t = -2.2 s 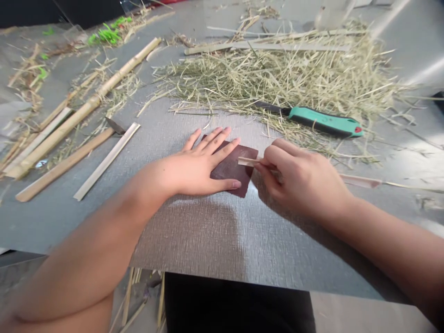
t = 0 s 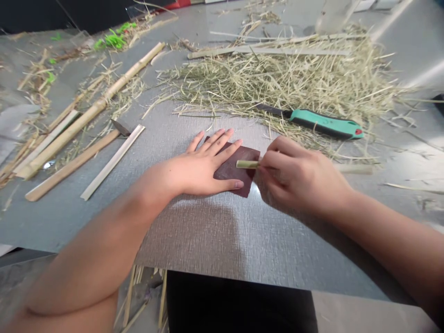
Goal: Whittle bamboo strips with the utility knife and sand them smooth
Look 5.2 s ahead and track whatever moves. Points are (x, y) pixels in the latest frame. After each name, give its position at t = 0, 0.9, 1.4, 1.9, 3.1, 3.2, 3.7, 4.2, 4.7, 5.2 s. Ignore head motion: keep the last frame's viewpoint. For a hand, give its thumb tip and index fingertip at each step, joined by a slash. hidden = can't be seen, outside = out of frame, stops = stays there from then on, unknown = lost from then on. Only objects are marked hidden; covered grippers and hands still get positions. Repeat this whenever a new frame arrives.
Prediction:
thin split bamboo strip: (305, 166) (312, 174) (311, 164) (311, 161) (316, 161) (313, 164) (315, 151) (311, 167) (317, 160) (319, 156)

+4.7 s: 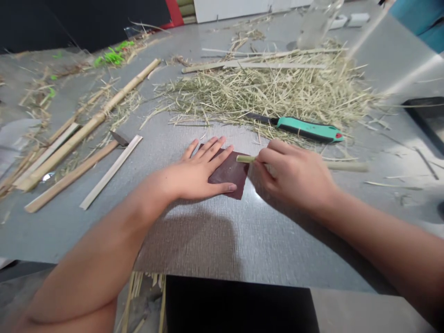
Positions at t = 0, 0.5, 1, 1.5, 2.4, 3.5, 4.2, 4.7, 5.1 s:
thin split bamboo strip: (302, 164) (302, 160) (296, 165) (294, 169) (299, 164) (297, 164) (292, 171) (297, 162) (296, 163)

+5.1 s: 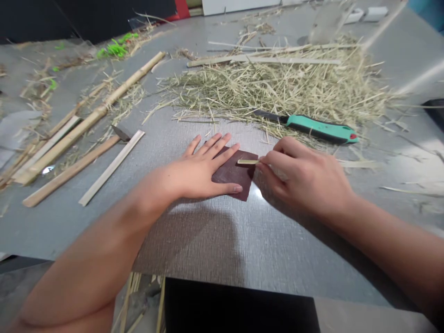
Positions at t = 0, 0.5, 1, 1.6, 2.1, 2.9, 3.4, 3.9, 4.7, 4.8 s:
thin split bamboo strip: (307, 164) (307, 162) (311, 161) (323, 153) (317, 153) (319, 156) (315, 157) (321, 155) (315, 160) (317, 157)
right hand: (264, 163)/(267, 166) (266, 159)/(266, 163) (271, 157)/(267, 162) (274, 154)/(270, 159) (271, 156)/(269, 160) stops

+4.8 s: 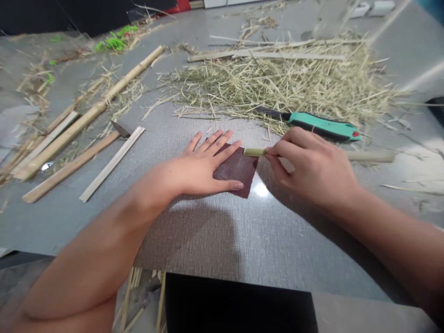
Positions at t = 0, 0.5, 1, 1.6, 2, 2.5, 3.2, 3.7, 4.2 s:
thin split bamboo strip: (319, 154) (322, 152) (323, 154) (315, 164) (307, 164) (309, 164) (308, 166) (306, 166) (314, 158)
right hand: (272, 154)/(272, 161) (273, 154)/(272, 161) (272, 155)/(272, 158) (267, 166)/(270, 168) (264, 166)/(267, 169) (265, 164)/(269, 167) (266, 161)/(271, 165) (263, 167)/(273, 169) (265, 163)/(274, 165)

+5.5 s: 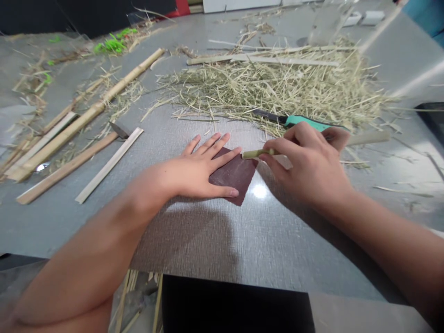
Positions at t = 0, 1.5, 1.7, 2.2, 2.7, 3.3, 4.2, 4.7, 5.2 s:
thin split bamboo strip: (316, 145) (306, 150) (307, 149) (312, 146) (311, 146) (311, 148) (315, 144) (320, 145) (314, 148)

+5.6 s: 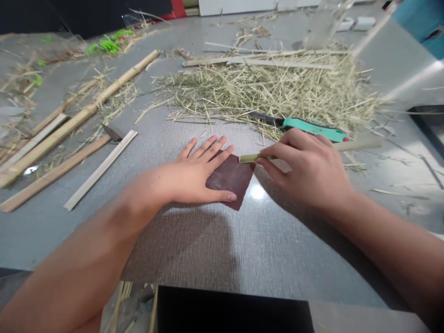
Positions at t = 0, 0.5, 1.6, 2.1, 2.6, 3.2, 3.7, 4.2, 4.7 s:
thin split bamboo strip: (311, 151) (306, 154) (308, 157) (311, 156) (308, 159) (319, 156) (311, 158) (305, 167) (314, 156)
right hand: (260, 162)/(263, 163) (259, 163)/(262, 162) (262, 163)/(262, 162) (262, 163)/(263, 162) (258, 167)/(260, 167) (262, 164)/(266, 167) (259, 166)/(265, 169) (262, 165)/(268, 171) (265, 160)/(266, 163)

